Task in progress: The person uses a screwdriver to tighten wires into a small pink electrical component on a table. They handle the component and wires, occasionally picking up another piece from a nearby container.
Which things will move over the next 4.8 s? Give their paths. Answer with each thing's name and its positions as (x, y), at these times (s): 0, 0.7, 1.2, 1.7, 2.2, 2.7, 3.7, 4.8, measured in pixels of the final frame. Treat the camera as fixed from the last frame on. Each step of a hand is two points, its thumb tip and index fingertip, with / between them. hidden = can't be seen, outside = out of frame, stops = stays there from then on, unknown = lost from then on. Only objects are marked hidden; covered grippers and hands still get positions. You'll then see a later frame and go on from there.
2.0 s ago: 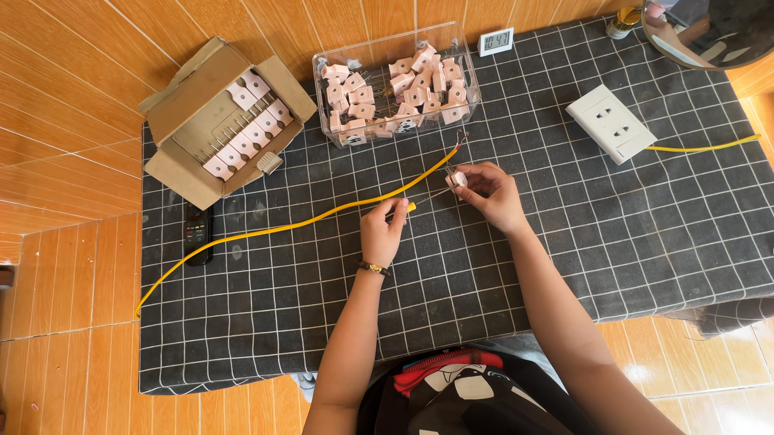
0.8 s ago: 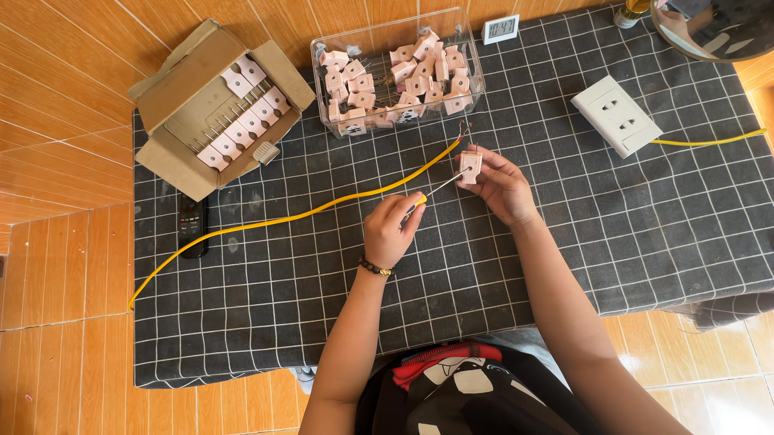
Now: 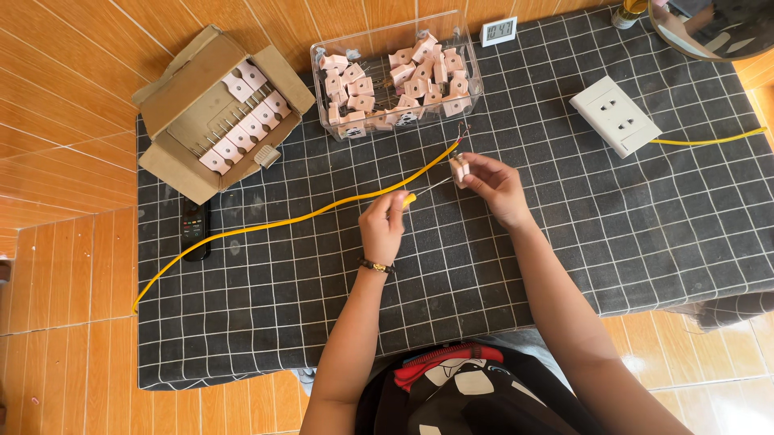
pink plug shell half: (463, 169) (464, 171) (466, 170) (464, 168) (469, 171) (481, 163) (522, 147) (522, 147)
pink plug shell half: (456, 172) (458, 173) (459, 172) (457, 170) (445, 186) (445, 186) (454, 170) (503, 149)
right hand: (462, 176)/(464, 151) (462, 177)/(462, 153) (463, 175)/(464, 151) (459, 173)/(462, 151) (471, 167)/(465, 150) (490, 156)/(490, 144) (453, 176)/(461, 175) (449, 182)/(446, 168)

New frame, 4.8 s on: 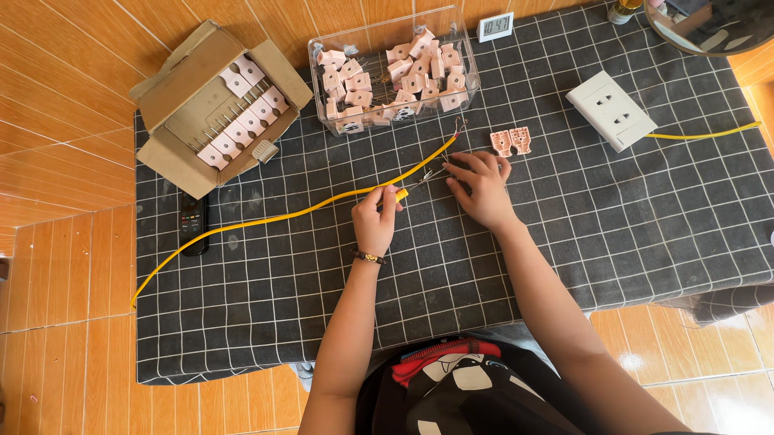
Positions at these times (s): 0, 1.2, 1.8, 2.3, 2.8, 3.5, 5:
metal plug pin: (446, 161) (472, 154) (472, 165) (469, 169) (466, 168) stops
left hand: (391, 187)/(400, 190) (391, 187)/(401, 191) (399, 189)/(404, 191) (411, 196)/(409, 189) (412, 197)/(412, 191) (405, 191)/(410, 189) (405, 192)/(407, 188)
right hand: (447, 176)/(443, 162) (474, 157)/(474, 142) (480, 151)/(476, 153) (472, 157)/(469, 153) (466, 164)/(463, 162) (460, 165)/(462, 165) (458, 166)/(459, 164)

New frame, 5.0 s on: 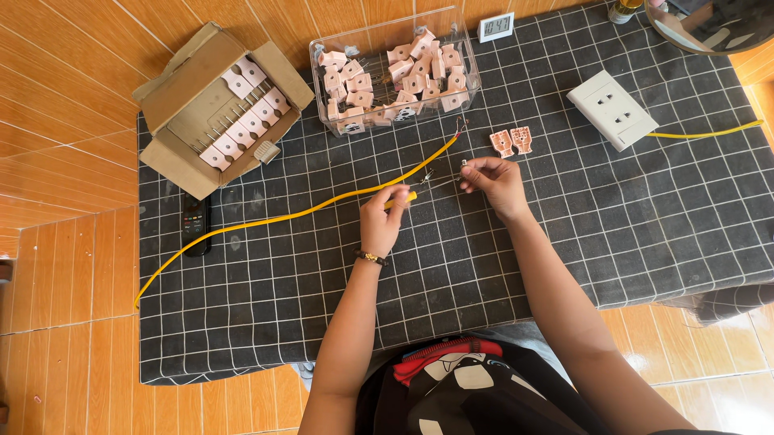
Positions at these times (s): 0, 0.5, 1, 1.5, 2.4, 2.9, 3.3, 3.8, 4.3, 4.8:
metal plug pin: (427, 176) (427, 176) (427, 176) (427, 176) (453, 168) (440, 181) (440, 183) (445, 175) (450, 168) (453, 164)
left hand: (407, 192)/(409, 187) (398, 187)/(406, 193) (393, 187)/(403, 192) stops
right hand: (459, 165)/(461, 164) (456, 167)/(458, 164) (462, 166)/(460, 156) (433, 191)/(422, 172) (453, 170)/(453, 164) (453, 174)/(452, 163) (439, 181)/(438, 177) (442, 177)/(445, 174) (452, 166)/(452, 163) (459, 154)/(455, 147)

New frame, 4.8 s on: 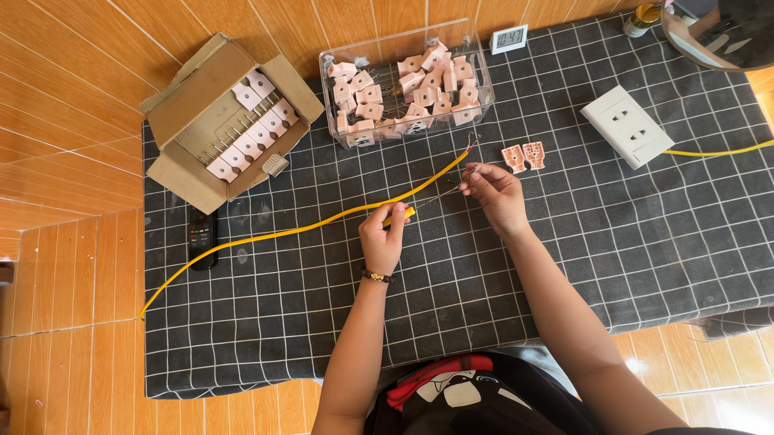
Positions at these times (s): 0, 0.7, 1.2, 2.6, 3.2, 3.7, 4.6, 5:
yellow-handled screwdriver: (412, 210) (416, 210) (423, 209) (426, 208) (423, 211) (437, 223) hidden hidden
metal plug pin: (466, 181) (466, 185) (470, 185) (476, 185) (474, 184) (508, 167) (500, 179) (497, 184)
yellow cable with stripped end: (301, 230) (301, 230) (301, 230) (301, 230) (301, 230) (301, 230) (316, 251) (317, 251)
left hand: (401, 205)/(406, 207) (417, 209)/(413, 207) (421, 211)/(422, 206) (423, 214)/(421, 200) (411, 205)/(418, 207) (442, 217)/(441, 211) (458, 221)/(467, 212) (456, 221)/(464, 213)
right hand: (471, 171)/(467, 164) (471, 179)/(466, 174) (471, 183)/(468, 181) (474, 181)/(472, 177) (473, 180)/(472, 175) (512, 156)/(510, 153) (506, 171)/(501, 168) (499, 177)/(494, 171)

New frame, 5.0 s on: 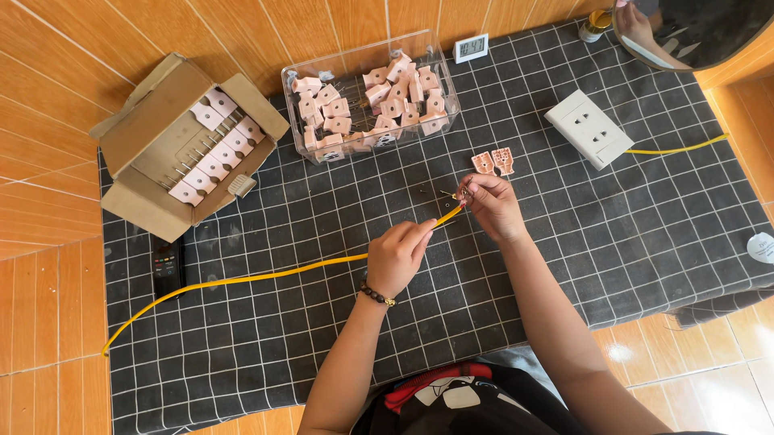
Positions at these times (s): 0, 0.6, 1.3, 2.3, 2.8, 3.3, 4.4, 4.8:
yellow-handled screwdriver: hidden hidden (411, 238) (400, 216) stops
metal plug pin: (466, 191) (461, 194) (457, 192) (452, 192) stops
left hand: (427, 232)/(435, 223) (422, 233)/(433, 225) (399, 248)/(403, 232) (397, 222)/(391, 212) (395, 220)/(389, 213) (392, 220)/(392, 218) (389, 220)/(386, 203) (387, 218)/(387, 201)
right hand: (468, 184)/(463, 179) (463, 186)/(461, 180) (459, 182)/(455, 179) (452, 186)/(451, 183) (449, 186)/(449, 184) stops

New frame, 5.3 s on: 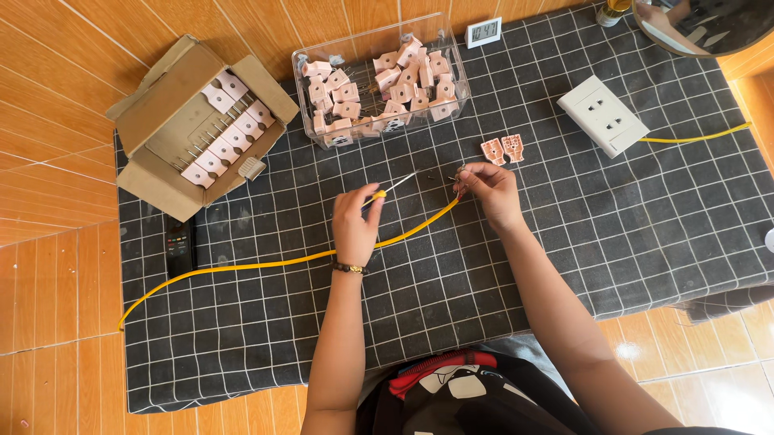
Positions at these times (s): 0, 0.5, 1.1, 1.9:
left hand: (381, 197)/(378, 185) (429, 222)/(430, 209) stops

